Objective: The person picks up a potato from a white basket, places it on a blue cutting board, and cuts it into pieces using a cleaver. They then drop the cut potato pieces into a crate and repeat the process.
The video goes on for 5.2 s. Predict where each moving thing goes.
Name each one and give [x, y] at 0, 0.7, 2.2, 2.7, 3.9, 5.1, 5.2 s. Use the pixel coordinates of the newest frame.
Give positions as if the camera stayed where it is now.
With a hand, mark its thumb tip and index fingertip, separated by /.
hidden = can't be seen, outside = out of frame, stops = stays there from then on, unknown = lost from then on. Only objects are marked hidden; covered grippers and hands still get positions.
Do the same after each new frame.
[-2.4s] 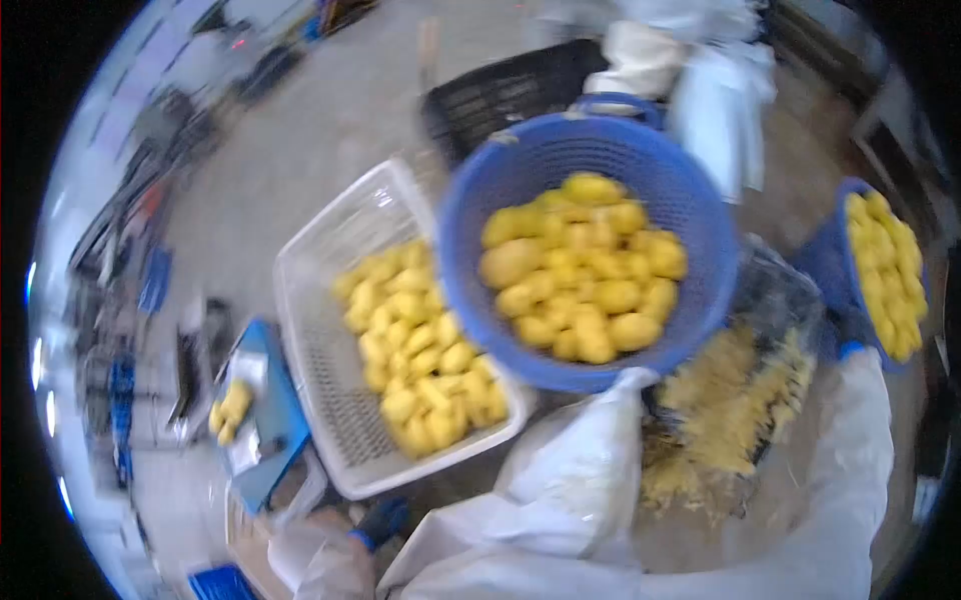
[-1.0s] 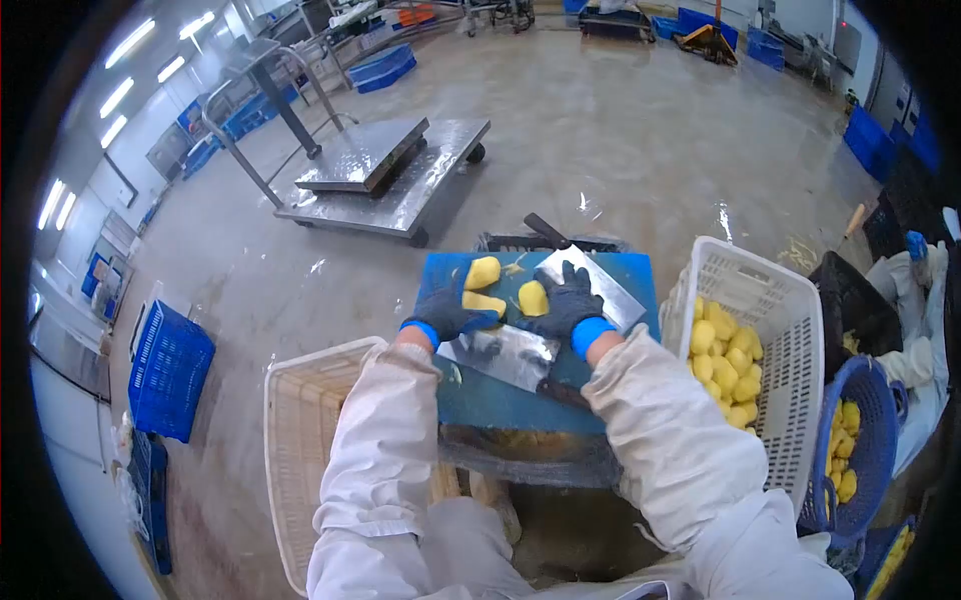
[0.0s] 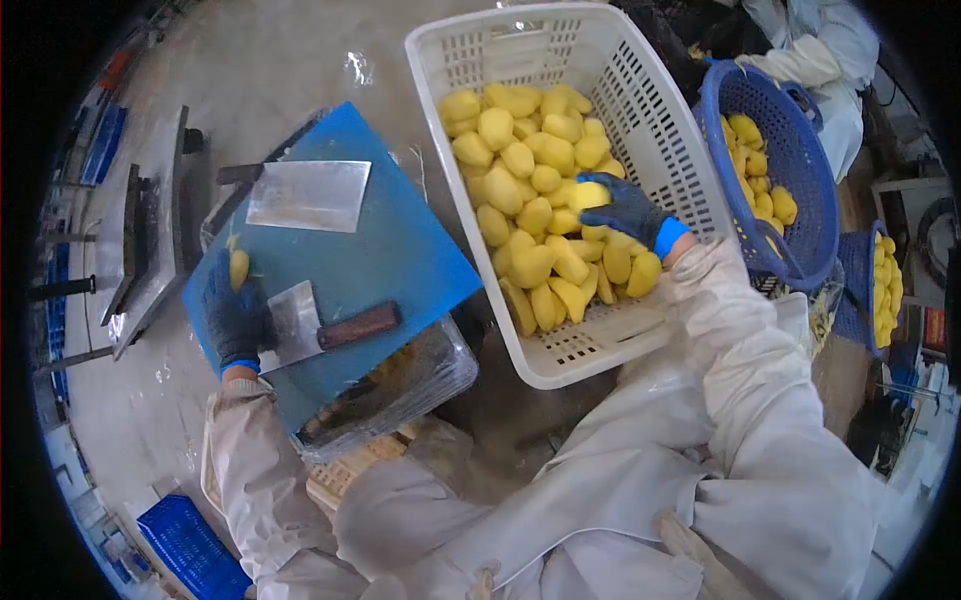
long peeled potato half: hidden hidden hidden hidden [282, 315] [179, 357] [169, 400]
peeled potato half with dark spot: hidden hidden hidden hidden hidden [361, 265] [271, 327]
peeled potato pieces: [237, 267] [390, 199] hidden hidden hidden hidden hidden
left hand: [245, 277]/[228, 246] [391, 221]/[383, 175] [578, 346]/[583, 325] [550, 391]/[556, 347] [279, 311]/[260, 292] [161, 359]/[167, 330] [147, 409]/[148, 371]
right hand: [582, 222]/[579, 181] [615, 264]/[605, 236] [557, 270]/[558, 242] [574, 303]/[566, 274] [586, 261]/[573, 236] [439, 262]/[403, 224] [358, 320]/[320, 319]

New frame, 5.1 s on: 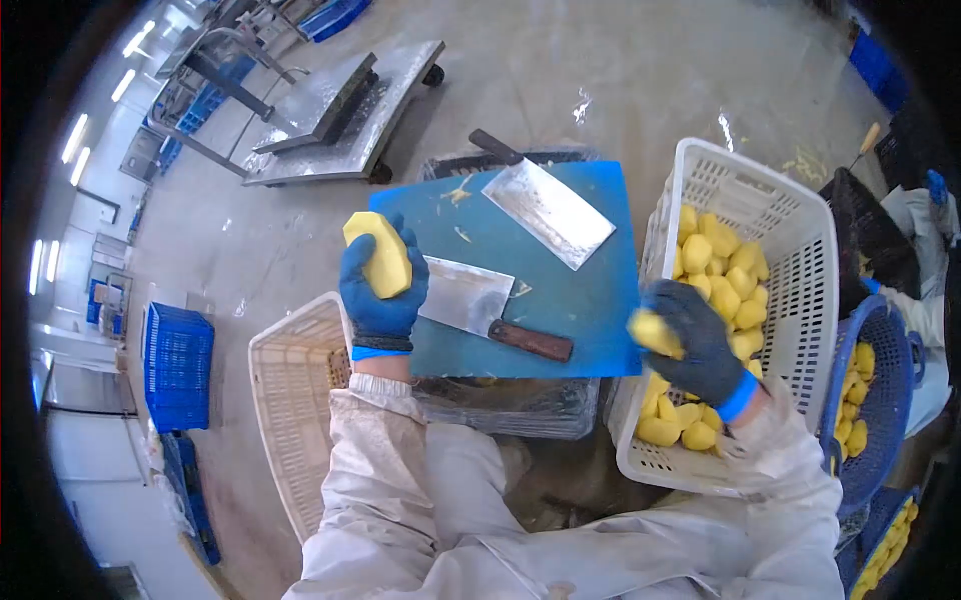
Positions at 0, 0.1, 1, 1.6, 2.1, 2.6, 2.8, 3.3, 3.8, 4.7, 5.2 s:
large cleaver with brown wooden handle: [475, 303] [475, 303] [464, 312] [660, 322] [638, 274] [593, 350] [542, 313] [520, 288] [526, 286] [327, 302] [363, 303]
blue cutting board: [506, 270] [506, 270] [480, 289] [487, 237] stops
long peeled potato half: [380, 252] [347, 276] [289, 324] [424, 353] [424, 337] [451, 359] [434, 386] [437, 394] [420, 393] [405, 338] [444, 379]
peeled potato half with dark spot: [655, 331] [562, 298] [541, 227] stops
left hand: [364, 240]/[383, 222] [315, 264]/[345, 239] [291, 326]/[277, 312] [419, 354]/[419, 340] [411, 326]/[425, 315] [408, 343]/[439, 321] [446, 391]/[426, 342] [409, 420]/[433, 330] [421, 391]/[399, 344] [374, 343]/[410, 313] [408, 346]/[429, 324]
right hand: [648, 346]/[649, 307] [561, 343]/[535, 323] [503, 430]/[499, 412] [599, 399]/[595, 385] [593, 353]/[603, 327] [558, 444]/[547, 456] [507, 419]/[515, 406] [486, 394]/[497, 382] [486, 400]/[501, 387] [401, 416]/[411, 374] [435, 418]/[435, 384]

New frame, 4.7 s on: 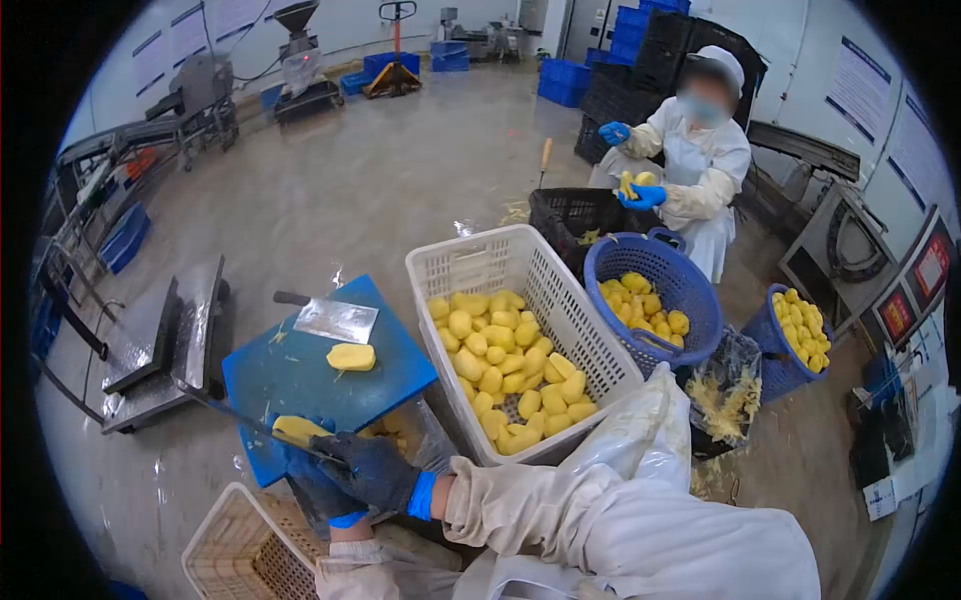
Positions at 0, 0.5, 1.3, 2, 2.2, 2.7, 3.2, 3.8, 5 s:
large cleaver with brown wooden handle: [248, 420] [267, 415] [349, 365] [327, 371] [356, 350] [410, 343] [418, 372] [513, 303] [460, 308]
long peeled potato half: [302, 433] [338, 448] [330, 463] [327, 461] [316, 462] [346, 459] [366, 480] [432, 359] hidden
peeled potato half with dark spot: [351, 357] [351, 357] [351, 357] [351, 357] [351, 357] [351, 357] [351, 357] [351, 357] [398, 392]
left hand: [286, 442]/[297, 419] [306, 436]/[311, 420] [335, 454]/[309, 427] [299, 449]/[308, 425] [278, 444]/[301, 418] [312, 435]/[331, 428] [335, 454]/[362, 436] [444, 403]/[444, 394] [360, 398]/[393, 370]
right hand: [325, 467]/[317, 441] [345, 460]/[333, 439] [365, 439]/[370, 432] [354, 435]/[357, 427] [370, 415]/[373, 409] [428, 388]/[428, 401] [437, 407]/[445, 424] [529, 362]/[531, 372] [480, 391]/[478, 381]

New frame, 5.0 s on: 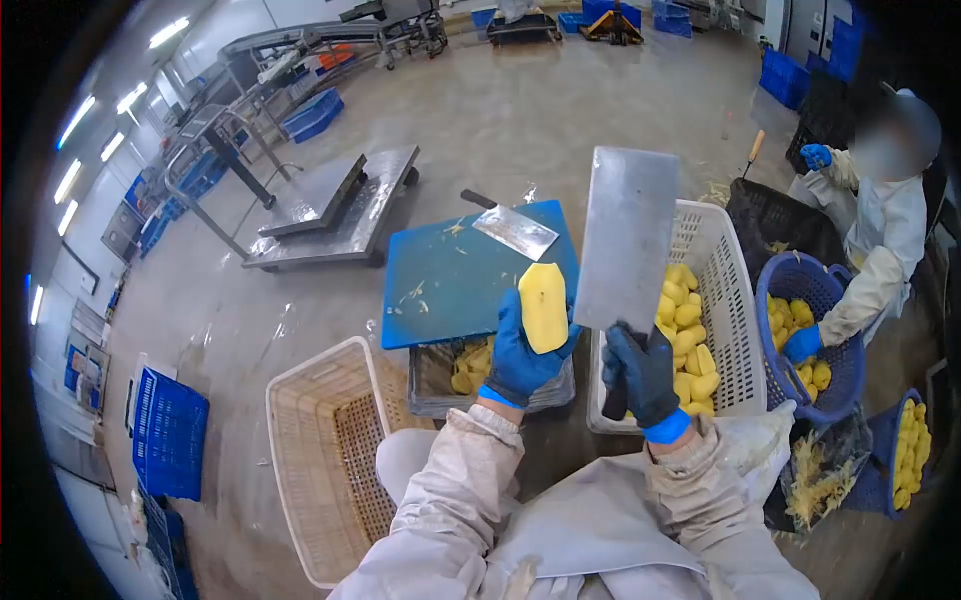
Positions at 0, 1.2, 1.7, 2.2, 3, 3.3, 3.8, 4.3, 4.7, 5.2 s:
large cleaver with brown wooden handle: [625, 250] [581, 266] [606, 271] [483, 296] [476, 282] [519, 294] [513, 280] [473, 286] [459, 291] [484, 282]
peeled potato half with dark spot: [544, 306] [537, 353] [521, 356] [506, 355] [484, 361] [441, 376] [484, 356] [471, 350] [464, 335] [464, 357]
left hand: [507, 295]/[545, 283] [550, 385]/[523, 328] [484, 348]/[523, 327] [472, 343]/[507, 319] [468, 347]/[483, 335] [404, 348]/[456, 341] [460, 338]/[486, 311] [452, 339]/[471, 315] [440, 338]/[461, 317] [471, 355]/[457, 325]
right hand: [613, 331]/[615, 323] [573, 361]/[573, 357] [586, 349]/[582, 360] [524, 391]/[529, 370] [509, 357]/[512, 341] [524, 354]/[526, 349] [530, 378]/[531, 364] [495, 379]/[497, 359] [483, 382]/[489, 362] [499, 381]/[503, 363]

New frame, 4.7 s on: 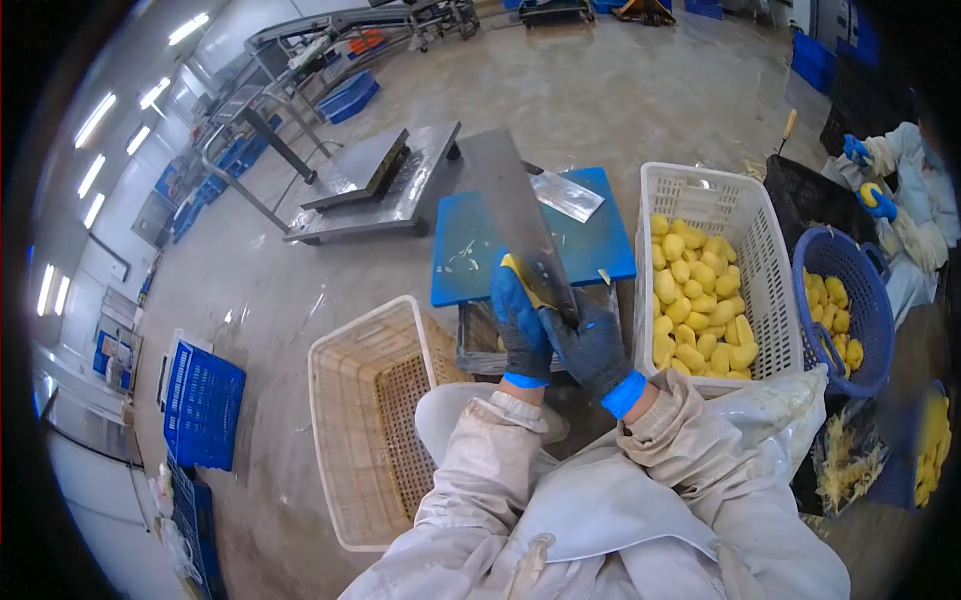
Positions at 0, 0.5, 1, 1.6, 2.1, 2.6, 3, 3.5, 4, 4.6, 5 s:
large cleaver with brown wooden handle: [521, 228] [545, 220] [575, 234] [578, 244] [545, 252] [695, 213] [798, 237] [800, 255] [792, 244] [605, 241] [566, 249]
peeled potato half with dark spot: [520, 280] [519, 301] [534, 302] [532, 278] [497, 290] [592, 306] [711, 337] hidden hidden hidden hidden
peeled potato: hidden hidden hidden hidden hidden hidden hidden hidden [725, 263] [557, 246] [547, 248]
left hand: [500, 276]/[519, 259] [530, 291]/[516, 264] [539, 290]/[522, 267] [519, 270]/[521, 257] [468, 268]/[497, 255] [582, 279]/[600, 278] [715, 347]/[707, 333] [677, 330]/[664, 314] [705, 256]/[709, 255] [537, 243]/[529, 243] [535, 250]/[529, 248]
right hand: [543, 315]/[547, 297] [558, 313]/[561, 299] [565, 312]/[564, 306] [560, 292]/[557, 298] [575, 293]/[582, 278] [711, 277]/[710, 273] [791, 286]/[792, 288] [793, 303]/[797, 304] [789, 297]/[792, 297] [626, 291]/[626, 288] [588, 283]/[595, 279]

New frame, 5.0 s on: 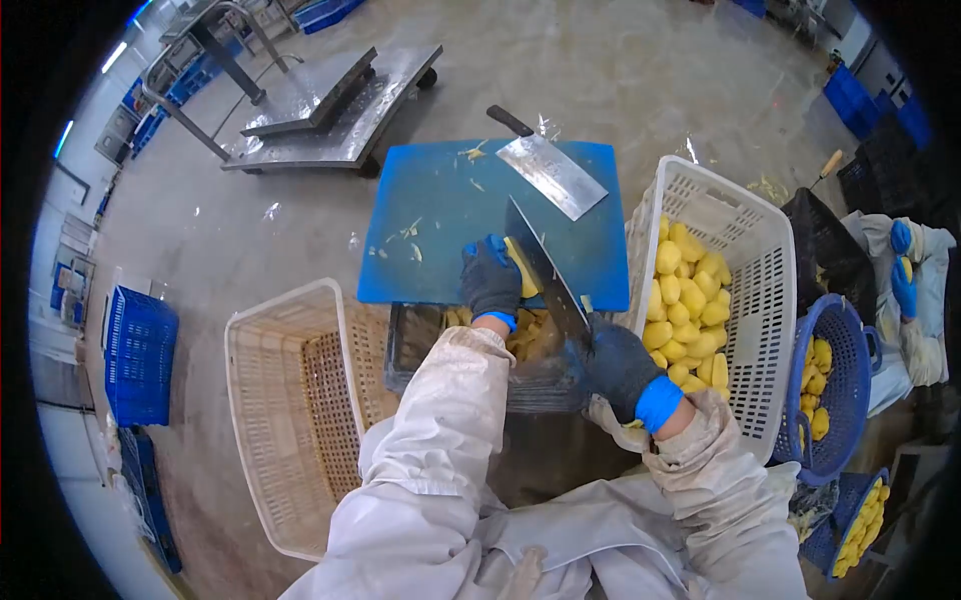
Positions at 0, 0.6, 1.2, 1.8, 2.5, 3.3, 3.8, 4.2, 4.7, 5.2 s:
large cleaver with brown wooden handle: [548, 277] [651, 280] [772, 342] [774, 341] [825, 378] [803, 380] [794, 386] [791, 375] [785, 359] [621, 308]
large peeled potato piece: hidden hidden hidden hidden hidden hidden hidden hidden [695, 317] [576, 287]
left hand: [503, 252]/[495, 247] [489, 290]/[483, 287] [594, 386]/[575, 347] [538, 261]/[504, 227] [662, 365]/[658, 355] [649, 399]/[650, 392] [627, 387]/[622, 380] [646, 406]/[643, 395] [704, 324]/[690, 287] [575, 275]/[564, 258]
right hand: [569, 339]/[579, 326] [664, 357]/[658, 346] [759, 408]/[755, 407] [763, 407]/[758, 408] [813, 424]/[807, 429] [796, 430]/[791, 423] [789, 435]/[786, 424] [787, 432]/[784, 418] [776, 421]/[772, 419] [623, 386]/[627, 381]

